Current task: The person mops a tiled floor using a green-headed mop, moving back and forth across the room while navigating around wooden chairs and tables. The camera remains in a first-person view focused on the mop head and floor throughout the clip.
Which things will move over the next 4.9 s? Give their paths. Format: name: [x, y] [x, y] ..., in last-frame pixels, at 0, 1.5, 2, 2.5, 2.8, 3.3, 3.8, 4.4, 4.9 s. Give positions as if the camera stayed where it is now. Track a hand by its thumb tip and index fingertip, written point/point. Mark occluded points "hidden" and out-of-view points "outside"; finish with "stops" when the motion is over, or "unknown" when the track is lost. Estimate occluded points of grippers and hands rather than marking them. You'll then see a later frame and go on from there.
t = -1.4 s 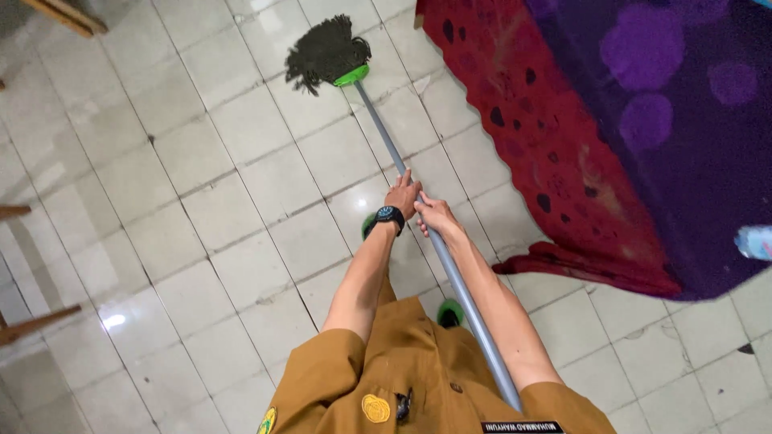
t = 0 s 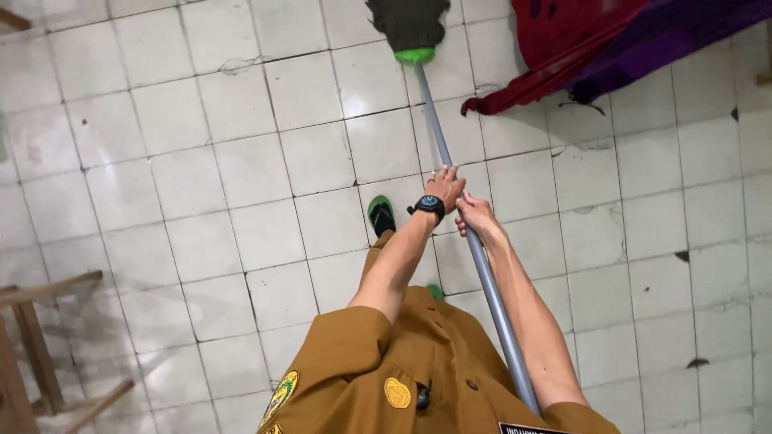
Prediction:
string mop with green head and gray handle: [443, 149] [369, 241] [247, 45] outside [328, 18] [430, 152] [413, 258] [375, 363] [488, 403]
left hand: [458, 194]/[462, 186] [399, 268]/[399, 259] [277, 83]/[279, 65] [267, 27]/outside [348, 69]/[351, 33] [442, 192]/[444, 172] [428, 288]/[431, 267] [398, 375]/[395, 357] [506, 425]/[504, 403]
right hand: [458, 200]/[459, 195] [399, 287]/[402, 269] [268, 79]/[278, 76] [257, 6]/[268, 4] [347, 54]/[354, 51] [450, 194]/[447, 191] [429, 295]/[428, 291] [396, 413]/[399, 390] outside/[512, 425]

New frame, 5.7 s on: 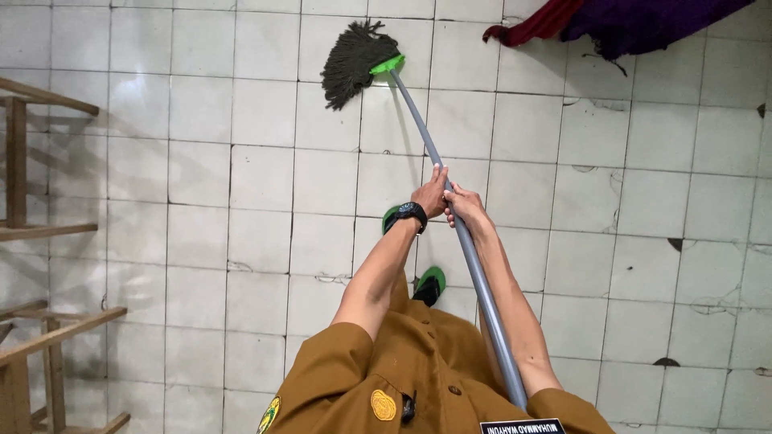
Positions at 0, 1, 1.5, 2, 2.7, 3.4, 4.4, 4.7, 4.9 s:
string mop with green head and gray handle: [433, 153] [441, 183] [458, 280] [449, 239] [409, 120] [381, 283] [310, 223] [250, 142] [239, 122]
left hand: [442, 200]/[447, 168] [446, 210]/[452, 208] [462, 299]/[465, 298] [451, 262]/[461, 257] [417, 149]/[423, 151] [400, 298]/[403, 295] [345, 245]/[344, 241] [284, 166]/[287, 163] [271, 146]/[274, 143]
right hand: [446, 192]/[452, 184] [451, 225]/[457, 215] [471, 332]/[475, 316] [459, 282]/[464, 269] [415, 158]/[425, 153] [397, 332]/[396, 325] [335, 260]/[341, 247] [272, 172]/[281, 165] [258, 150]/[267, 142]

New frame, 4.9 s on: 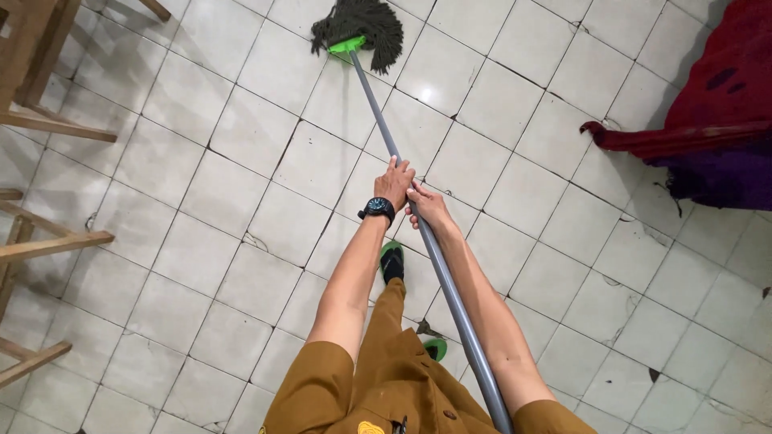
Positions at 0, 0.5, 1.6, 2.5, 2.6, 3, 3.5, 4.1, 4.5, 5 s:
string mop with green head and gray handle: [391, 147] [413, 190] [492, 269] [419, 81] [414, 86] [416, 177] [452, 297] [369, 239] [242, 175] [221, 162]
left hand: [407, 181]/[410, 179] [427, 218]/[429, 218] [500, 295]/[504, 289] [440, 112]/[439, 113] [437, 117]/[436, 117] [443, 189]/[440, 190] [473, 296]/[471, 291] [400, 249]/[401, 243] [282, 190]/[283, 186] [257, 178]/[260, 176]
right hand: [407, 190]/[412, 181] [428, 230]/[432, 220] [515, 315]/[512, 299] [441, 105]/[438, 106] [438, 111]/[435, 114] [454, 208]/[450, 211] [509, 335]/[497, 321] [414, 262]/[408, 253] [277, 197]/[280, 189] [258, 184]/[264, 177]

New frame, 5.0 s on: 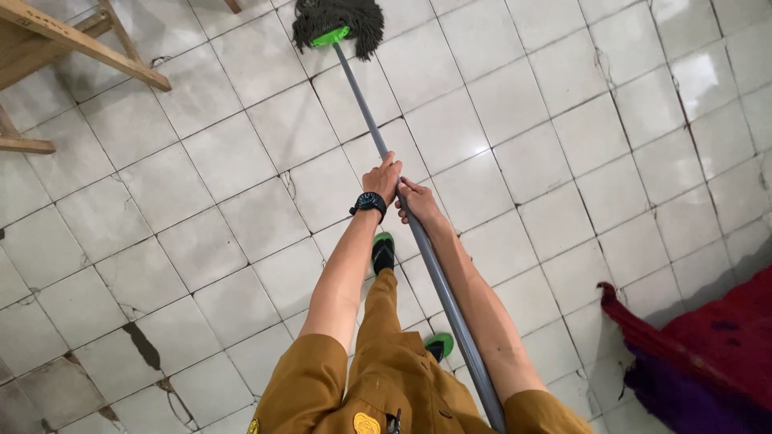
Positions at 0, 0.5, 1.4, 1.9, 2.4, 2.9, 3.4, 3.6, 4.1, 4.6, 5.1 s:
string mop with green head and gray handle: [380, 143] [442, 270] outside outside outside outside outside outside outside outside outside
left hand: [395, 176]/[398, 175] [452, 300]/[454, 297] outside outside outside outside outside outside outside outside outside
right hand: [400, 185]/[401, 179] [458, 310]/[456, 296] outside outside outside outside outside outside outside outside outside

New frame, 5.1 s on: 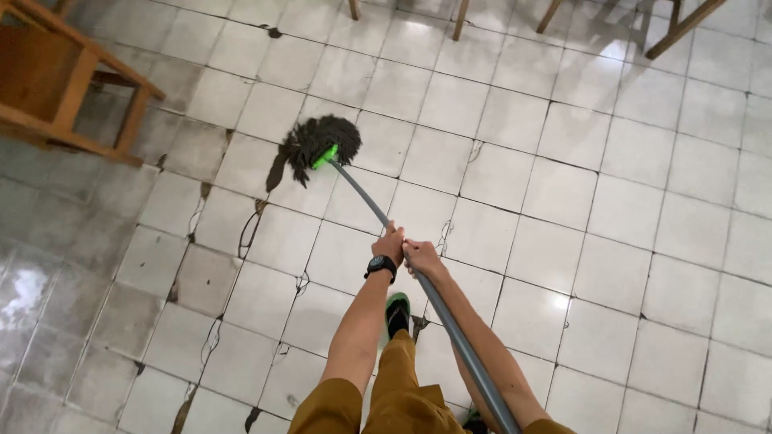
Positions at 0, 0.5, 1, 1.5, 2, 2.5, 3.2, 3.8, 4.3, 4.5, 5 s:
string mop with green head and gray handle: [380, 215] [433, 211] [554, 334] [544, 323] [475, 233] [496, 308] [497, 430] [549, 258] [530, 327] [517, 407] outside
left hand: [401, 244]/[402, 237] [451, 249]/[449, 238] [559, 371]/[561, 364] [546, 359]/[545, 352] [475, 273]/[476, 267] [496, 351]/[496, 347] outside [541, 293]/[539, 290] [517, 360]/[516, 357] outside/[507, 433] outside
right hand: [405, 244]/[404, 242] [454, 249]/[454, 246] [574, 393]/[567, 385] [550, 371]/[542, 366] [479, 274]/[473, 274] [499, 356]/[494, 347] outside [551, 302]/[549, 296] [531, 381]/[530, 372] outside outside

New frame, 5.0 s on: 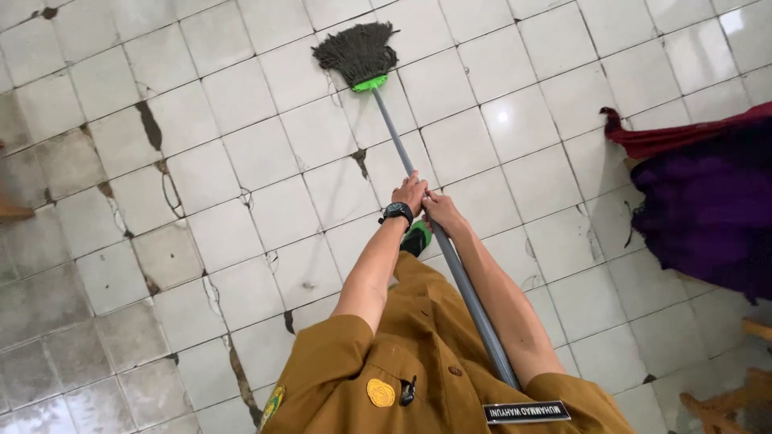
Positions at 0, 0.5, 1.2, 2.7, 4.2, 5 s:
string mop with green head and gray handle: [407, 163] [422, 254] [507, 383] [375, 353] [323, 312] outside
left hand: [423, 197]/[423, 192] [437, 283]/[436, 279] [518, 411]/[520, 407] [379, 387]/[384, 384] [315, 344]/[320, 344] outside
right hand: [422, 198]/[426, 193] [438, 298]/[440, 288] [528, 433]/[524, 414] [376, 398]/[384, 383] [311, 354]/[324, 345] outside

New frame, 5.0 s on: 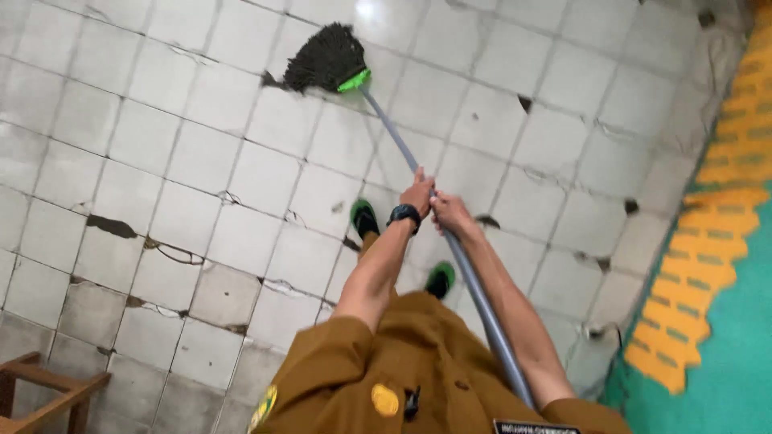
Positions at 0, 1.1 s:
string mop with green head and gray handle: [410, 160] [492, 168]
left hand: [430, 196]/[433, 190] [480, 205]/[489, 203]
right hand: [432, 199]/[433, 194] [485, 207]/[479, 207]

